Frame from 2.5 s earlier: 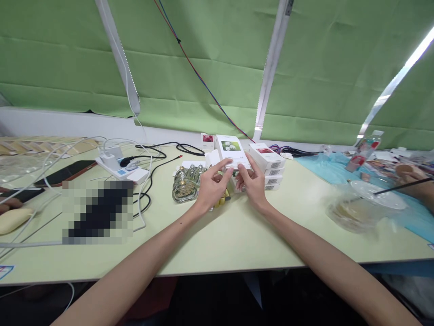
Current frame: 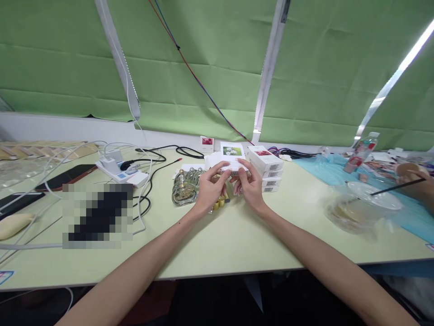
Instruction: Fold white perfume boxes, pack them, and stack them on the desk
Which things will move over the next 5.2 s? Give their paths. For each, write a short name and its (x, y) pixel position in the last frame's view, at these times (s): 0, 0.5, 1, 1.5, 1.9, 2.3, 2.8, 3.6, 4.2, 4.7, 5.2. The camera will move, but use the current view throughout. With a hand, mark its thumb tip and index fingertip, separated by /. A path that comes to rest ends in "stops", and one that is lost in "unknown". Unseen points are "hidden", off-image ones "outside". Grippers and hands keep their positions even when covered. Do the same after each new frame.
white perfume box with green picture: (233, 158) (233, 160) (233, 160) (241, 150) (249, 159) (248, 156) (238, 160) (232, 163) (233, 164) (233, 167) (233, 173)
left hand: (232, 170)/(230, 166) (231, 170)/(229, 167) (230, 169)/(230, 167) (235, 174)/(224, 152) (233, 179)/(233, 167) (231, 182)/(230, 165) (228, 175)/(224, 163) (231, 175)/(223, 158) (235, 181)/(228, 167) (232, 185)/(235, 182) (231, 186)/(234, 186)
right hand: (240, 167)/(237, 160) (239, 167)/(236, 162) (244, 165)/(236, 162) (249, 163)/(246, 156) (230, 175)/(253, 152) (235, 168)/(260, 147) (231, 173)/(250, 150) (233, 171)/(239, 153) (236, 179)/(235, 154) (245, 176)/(233, 164) (247, 178)/(235, 170)

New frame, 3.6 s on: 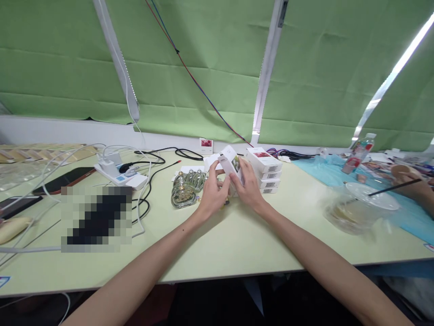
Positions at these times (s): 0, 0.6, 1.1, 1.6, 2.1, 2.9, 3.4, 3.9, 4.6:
white perfume box with green picture: (231, 165) (232, 166) (232, 169) (233, 175) (235, 178) (233, 182) stops
plain white folding box blank: (212, 161) (212, 161) (212, 161) (212, 161) (212, 161) (212, 161) (213, 162) (213, 158) (213, 147)
left hand: (230, 177)/(222, 160) (234, 183)/(227, 169) (231, 186)/(234, 183) (230, 188)/(233, 188) (234, 194)/(238, 195) (243, 208)/(247, 209) (244, 210)/(249, 213) (244, 211)/(249, 214) (240, 199)/(245, 200)
right hand: (232, 173)/(238, 155) (236, 180)/(234, 156) (244, 177)/(233, 166) (246, 180)/(234, 171) (254, 167)/(247, 161) (223, 165)/(219, 160) (213, 160)/(219, 154) unknown

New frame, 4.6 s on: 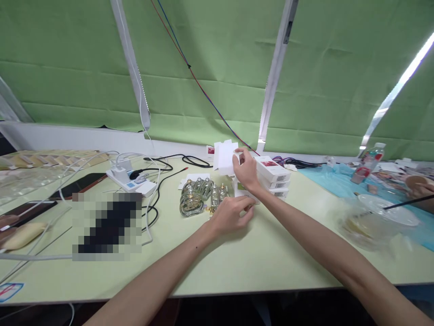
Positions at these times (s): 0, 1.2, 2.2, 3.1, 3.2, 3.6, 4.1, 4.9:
plain white folding box blank: (227, 158) (240, 176) (238, 170) stops
left hand: (250, 209)/(255, 210) (230, 179)/(226, 169) (232, 182)/(226, 169) (236, 186)/(231, 170) (236, 185)/(231, 170) stops
right hand: (235, 156)/(234, 152) (255, 175)/(251, 170) (235, 183)/(248, 162) (234, 186)/(255, 161) (234, 186)/(255, 161) (234, 186)/(255, 161) (234, 186)/(254, 161) (234, 185)/(252, 162)

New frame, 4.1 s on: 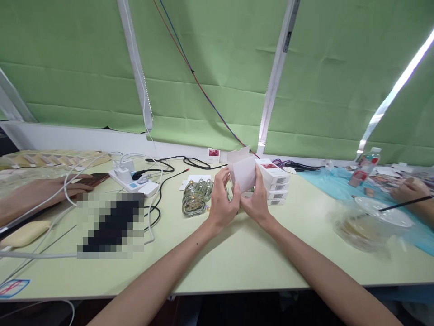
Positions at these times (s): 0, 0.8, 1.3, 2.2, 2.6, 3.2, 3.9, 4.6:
left hand: (237, 185)/(231, 170) (238, 183)/(233, 170) (238, 184)/(232, 171) (237, 181)/(230, 175) (237, 181)/(232, 180) (240, 183)/(237, 189) (243, 185)/(239, 192) (243, 187)/(240, 189)

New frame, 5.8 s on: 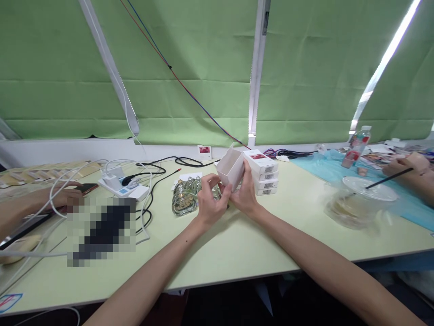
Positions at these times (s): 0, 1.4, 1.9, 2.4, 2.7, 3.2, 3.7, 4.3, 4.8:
plain white folding box blank: (231, 168) (231, 169) (236, 168) (249, 163) (249, 164) stops
left hand: (229, 185)/(218, 178) (220, 181)/(224, 186) (222, 181)/(227, 180) (227, 186)/(229, 182) (228, 191)/(231, 183) (229, 188)/(230, 183) (228, 189)/(230, 184) (228, 189)/(228, 181) (232, 193)/(230, 182)
right hand: (220, 186)/(242, 156) (219, 184)/(240, 159) (221, 183)/(244, 159) (236, 172)/(239, 167) (236, 171)/(239, 167) (232, 176)/(235, 169) stops

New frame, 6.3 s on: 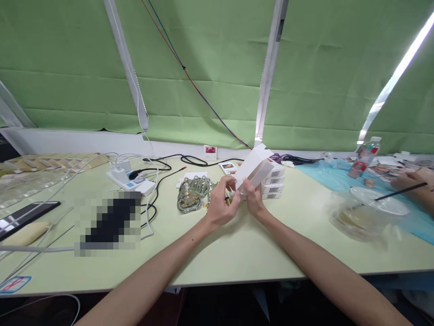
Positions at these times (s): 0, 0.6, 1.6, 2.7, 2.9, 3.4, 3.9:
right hand: (244, 178)/(238, 170) (242, 179)/(236, 173) (240, 178)/(243, 177) stops

